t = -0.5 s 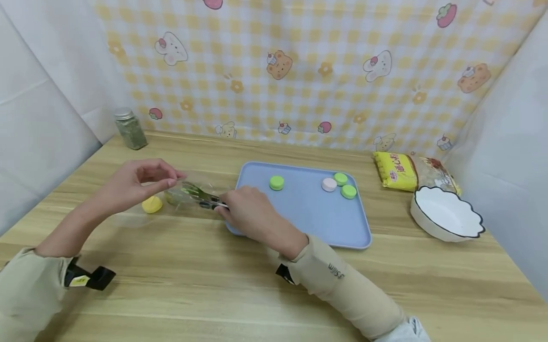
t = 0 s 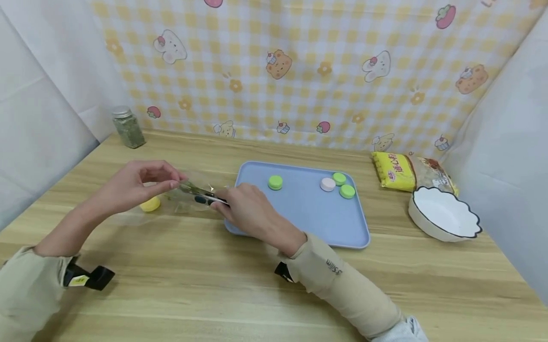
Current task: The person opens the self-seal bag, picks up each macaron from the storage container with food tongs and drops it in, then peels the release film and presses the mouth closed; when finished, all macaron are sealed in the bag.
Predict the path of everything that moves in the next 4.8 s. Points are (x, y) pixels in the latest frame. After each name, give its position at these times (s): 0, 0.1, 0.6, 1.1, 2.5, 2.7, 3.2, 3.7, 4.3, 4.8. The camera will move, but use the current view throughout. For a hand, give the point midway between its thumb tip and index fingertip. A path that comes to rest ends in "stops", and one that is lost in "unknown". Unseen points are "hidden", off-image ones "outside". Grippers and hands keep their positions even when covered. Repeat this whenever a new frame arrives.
metal food tongs: (209, 197) (208, 199) (213, 192) (205, 194) (316, 190) (315, 188) (311, 183) (262, 202) (240, 201) (214, 196)
green macaron: (275, 182) (275, 182) (275, 182) (275, 182) (275, 182) (277, 181) (267, 174) (217, 196) (198, 196) (169, 193)
right hand: (210, 209) (207, 208) (216, 197) (206, 199) (328, 193) (327, 193) (322, 191) (276, 207) (250, 206) (222, 201)

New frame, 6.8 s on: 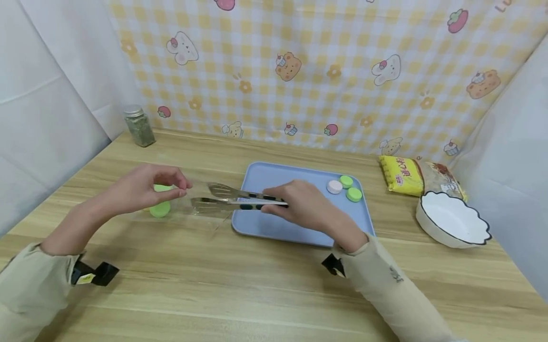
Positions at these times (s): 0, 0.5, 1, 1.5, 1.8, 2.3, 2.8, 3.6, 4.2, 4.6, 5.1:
metal food tongs: (245, 200) (303, 193) (357, 182) (374, 186) (374, 189) (369, 180) (301, 193) (247, 201) (219, 192) (211, 190) (211, 191)
pink macaron: (334, 186) (334, 186) (334, 186) (334, 186) (336, 186) (330, 174) (254, 191) (209, 202) (186, 193) (178, 191) (177, 193)
left hand: (181, 195) (177, 186) stops
right hand: (257, 203) (317, 197) (370, 188) (387, 189) (388, 193) (384, 186) (316, 195) (257, 204) (231, 200) (226, 198) (225, 199)

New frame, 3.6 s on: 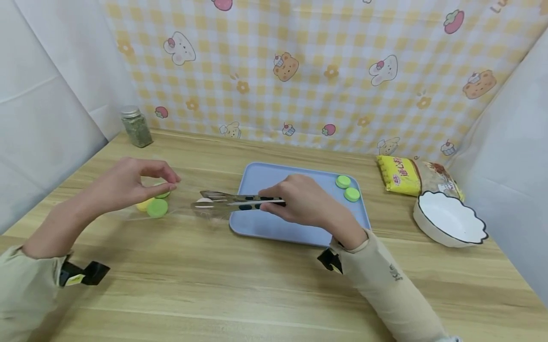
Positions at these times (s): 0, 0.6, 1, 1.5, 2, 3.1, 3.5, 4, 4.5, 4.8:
metal food tongs: (245, 201) (216, 192) (209, 190) (209, 192) (210, 198) (202, 202) (242, 204) (374, 193) (390, 185) (384, 187)
pink macaron: (206, 202) (183, 194) (175, 191) (174, 194) stops
right hand: (255, 204) (229, 200) (223, 198) (223, 199) (224, 204) (219, 209) (254, 207) (389, 197) (407, 190) (399, 191)

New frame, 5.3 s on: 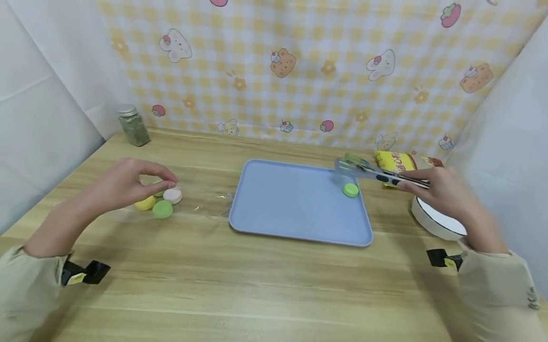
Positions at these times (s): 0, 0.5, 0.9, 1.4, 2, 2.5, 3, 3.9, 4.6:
metal food tongs: (384, 175) (334, 180) (259, 194) (242, 194) (223, 184) (223, 186) (288, 189) (392, 188) (393, 184)
green macaron: (345, 165) (285, 170) (216, 196) (204, 199) (191, 187) stops
green macaron: (350, 190) (350, 190) (350, 190) (350, 190) (350, 190) (350, 190) (350, 190) (350, 190) (351, 178)
right hand: (397, 180) (349, 185) (271, 196) (252, 197) (232, 190) (239, 195) (300, 190) (408, 193) (411, 188)

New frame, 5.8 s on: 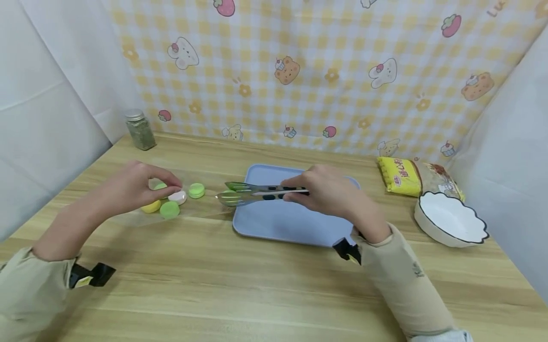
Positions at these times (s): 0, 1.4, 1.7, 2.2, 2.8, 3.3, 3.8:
metal food tongs: (270, 193) (243, 194) (314, 202) (417, 191) (413, 192) (405, 196) (399, 204)
green macaron: (231, 196) (191, 207) stops
right hand: (278, 196) (255, 200) (326, 206) (436, 201) (430, 206) (419, 209) (408, 223)

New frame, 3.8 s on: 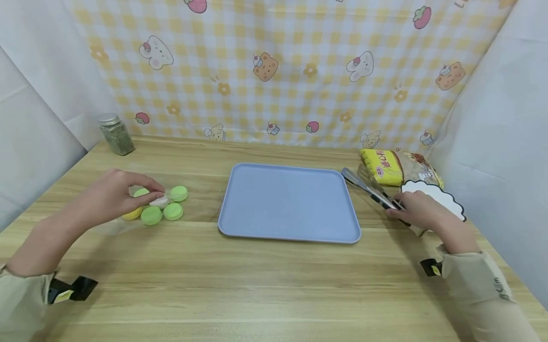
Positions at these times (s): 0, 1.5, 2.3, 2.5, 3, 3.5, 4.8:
clear self-seal bag: (165, 204) (162, 203) (162, 202) (164, 201) (178, 198) (168, 188) (280, 210)
yellow macaron: (132, 214) (132, 214) (132, 214) (132, 214) (148, 217) (166, 221) (290, 261)
green macaron: (152, 216) (152, 216) (152, 216) (152, 216) (152, 216) hidden (269, 257)
green macaron: (179, 194) (179, 194) (179, 194) (179, 194) (179, 194) (172, 183) (287, 232)
green macaron: (173, 212) (173, 212) (173, 212) (173, 212) (173, 212) (183, 193) (293, 245)
left hand: (155, 198) (160, 199) (167, 198) (177, 180) (197, 175) (159, 143) (221, 180)
right hand: (390, 213) (147, 251) (144, 228) (145, 229) (149, 230) (181, 217) (328, 212)

